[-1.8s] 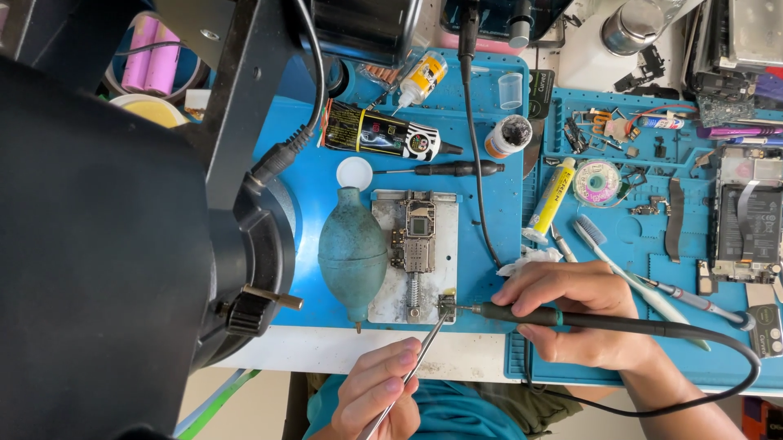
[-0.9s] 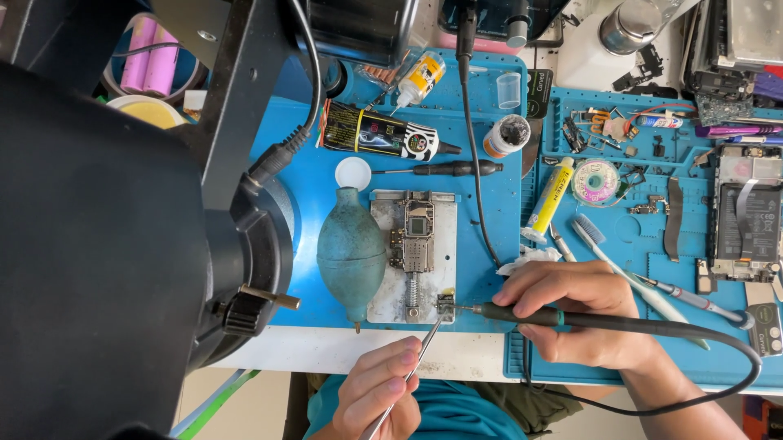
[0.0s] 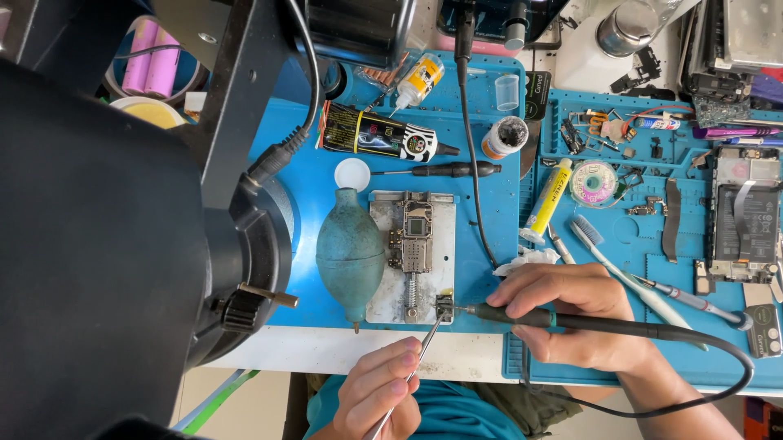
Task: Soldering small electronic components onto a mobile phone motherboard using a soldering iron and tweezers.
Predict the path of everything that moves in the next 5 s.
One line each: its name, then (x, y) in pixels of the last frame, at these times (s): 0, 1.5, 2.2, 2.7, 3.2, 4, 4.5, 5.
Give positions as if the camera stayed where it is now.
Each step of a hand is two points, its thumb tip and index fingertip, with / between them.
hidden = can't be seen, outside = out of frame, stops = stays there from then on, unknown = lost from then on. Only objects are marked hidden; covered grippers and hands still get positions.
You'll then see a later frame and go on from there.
left hand: (418, 375)/(405, 377) (416, 377)/(405, 379) (417, 376)/(404, 379) (417, 377)/(404, 381) (418, 377)/(405, 381) (417, 377)/(406, 381) (399, 389)/(378, 391) (403, 385)/(379, 387)

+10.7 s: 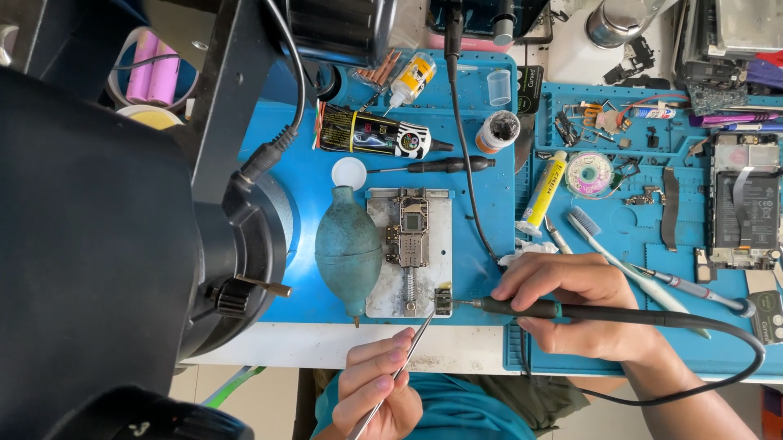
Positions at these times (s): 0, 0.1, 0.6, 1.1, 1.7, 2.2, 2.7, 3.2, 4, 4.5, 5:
black and green soldering iron: (538, 309) (540, 311) (545, 310) (549, 302) (541, 297) (547, 303) (537, 309) (531, 311) (541, 351) (516, 377) (509, 370)
metal tweezers: (394, 375) (395, 374) (392, 372) (402, 370) (402, 370) (395, 369) (391, 368) (390, 367) (381, 368) (372, 361) (385, 352)
left hand: (405, 370)/(385, 376) (406, 370)/(387, 375) (397, 371)/(382, 374) (411, 366)/(394, 367) (411, 365)/(394, 368) (402, 367)/(385, 370) (399, 367)/(379, 367) (396, 367)/(379, 368) (388, 369)/(370, 369) (375, 364)/(359, 361) (381, 361)/(367, 355)
right hand: (520, 319)/(518, 310) (520, 323)/(519, 313) (525, 319)/(524, 312) (529, 311)/(530, 305) (522, 309)/(520, 300) (526, 316)/(527, 304) (519, 323)/(516, 313) (515, 324)/(512, 311) (515, 356)/(516, 345) (474, 359)/(488, 355) (468, 353)/(483, 352)

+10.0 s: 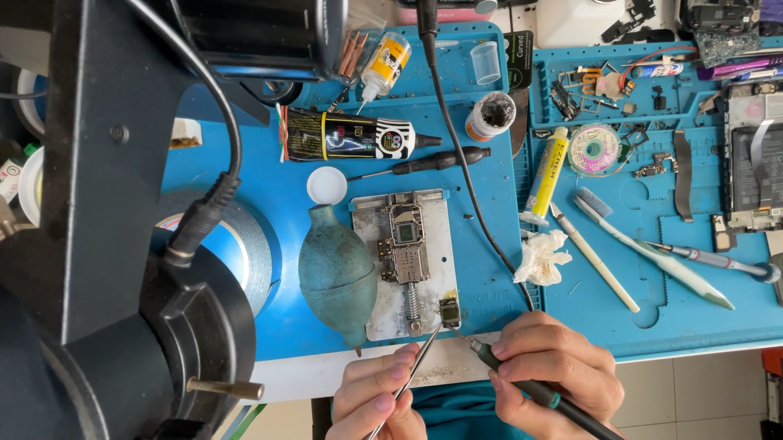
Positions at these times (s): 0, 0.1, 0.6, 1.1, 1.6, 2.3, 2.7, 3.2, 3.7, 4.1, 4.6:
right hand: (488, 376)/(498, 374) (487, 375)/(502, 373) (487, 375)/(501, 374) (491, 374)/(505, 373) (499, 371)/(513, 370) (498, 372)/(513, 374) (498, 372)/(514, 370) (491, 370)/(508, 371) stops

